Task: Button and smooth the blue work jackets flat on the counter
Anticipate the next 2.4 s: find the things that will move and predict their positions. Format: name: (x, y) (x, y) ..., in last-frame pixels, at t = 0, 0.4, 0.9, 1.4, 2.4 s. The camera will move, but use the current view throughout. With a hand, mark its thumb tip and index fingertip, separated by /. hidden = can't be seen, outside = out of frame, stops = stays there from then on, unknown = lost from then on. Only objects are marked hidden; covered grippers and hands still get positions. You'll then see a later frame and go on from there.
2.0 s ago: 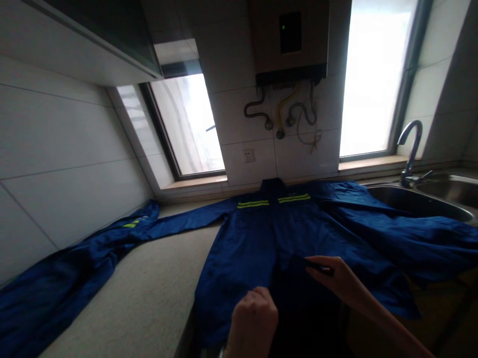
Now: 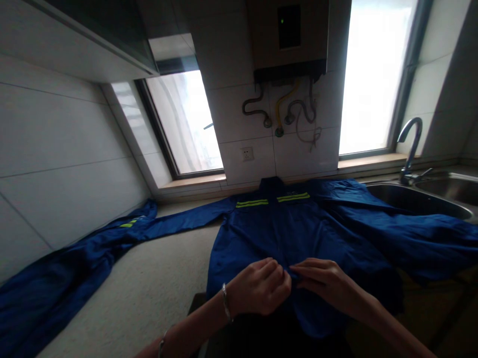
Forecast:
left hand: (284, 287)/(289, 280) (269, 251)/(272, 246) (279, 279)/(280, 279) (284, 273)/(288, 272) (283, 280)/(291, 276)
right hand: (302, 287)/(290, 272) (309, 326)/(291, 307) (318, 288)/(305, 274) (303, 277)/(287, 265) (308, 279)/(288, 268)

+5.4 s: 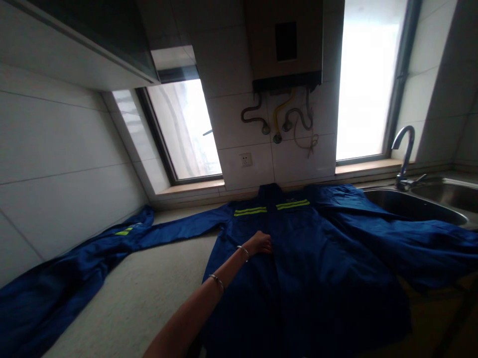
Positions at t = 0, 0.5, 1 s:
left hand: (275, 239)/(273, 242) (278, 239)/(275, 244) (261, 233)/(256, 227)

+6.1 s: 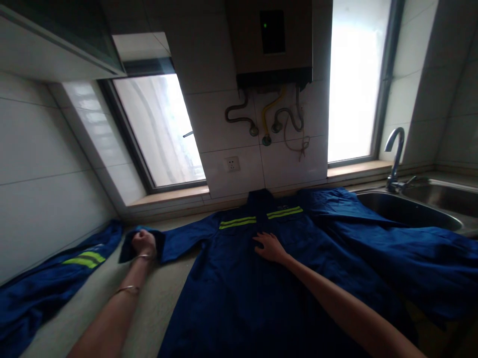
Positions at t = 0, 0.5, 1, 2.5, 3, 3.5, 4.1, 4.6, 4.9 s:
right hand: (255, 247)/(253, 237) (281, 220)/(276, 226) (269, 243)/(271, 239) (260, 232)/(260, 234) (257, 234)/(256, 236) (260, 232)/(255, 231) (259, 234)/(258, 230) (258, 239)/(254, 236) (257, 240)/(254, 237)

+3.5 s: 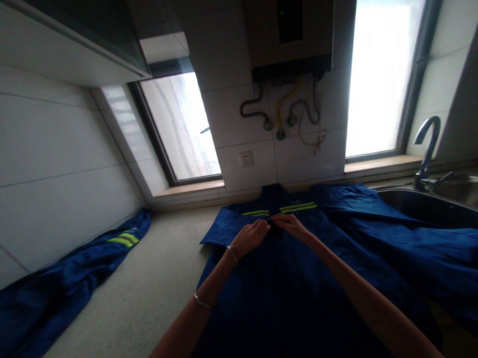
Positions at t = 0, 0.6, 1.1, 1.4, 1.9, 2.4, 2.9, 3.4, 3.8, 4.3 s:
left hand: (265, 232)/(269, 228) (268, 228)/(270, 223) (266, 230)/(269, 228) (266, 231)/(268, 230) (265, 233)/(265, 232) (266, 234)/(266, 233) (266, 233)/(264, 235) stops
right hand: (275, 222)/(270, 222) (273, 225)/(272, 221) (272, 229)/(269, 226) (272, 230)/(268, 227) (271, 230)/(267, 229) (271, 231)/(267, 229) (271, 233)/(269, 231) stops

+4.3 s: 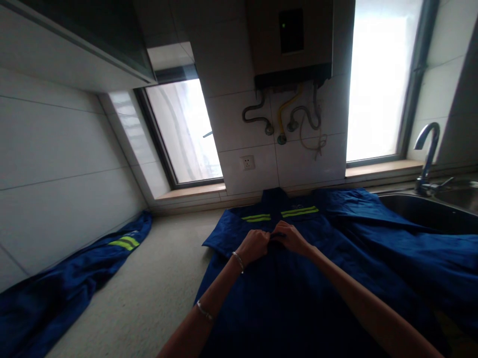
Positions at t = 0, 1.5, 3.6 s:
left hand: (264, 243)/(267, 242) (311, 296)/(309, 268) unknown
right hand: (274, 238)/(272, 238) (308, 253)/(299, 244) (314, 225)/(308, 225)

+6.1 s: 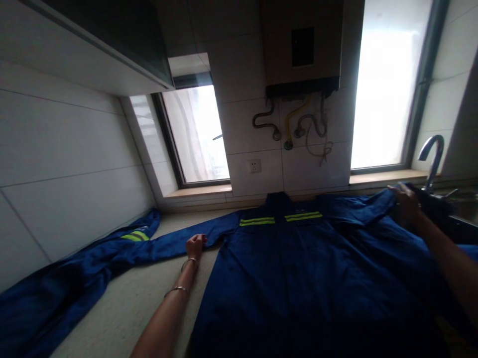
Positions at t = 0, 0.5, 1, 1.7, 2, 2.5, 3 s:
left hand: (202, 235)/(207, 235) (229, 252)/(230, 245) (235, 282)/(235, 263) (249, 251)/(257, 246) (252, 247)/(258, 245) (265, 235)/(266, 236) (270, 238)/(274, 239)

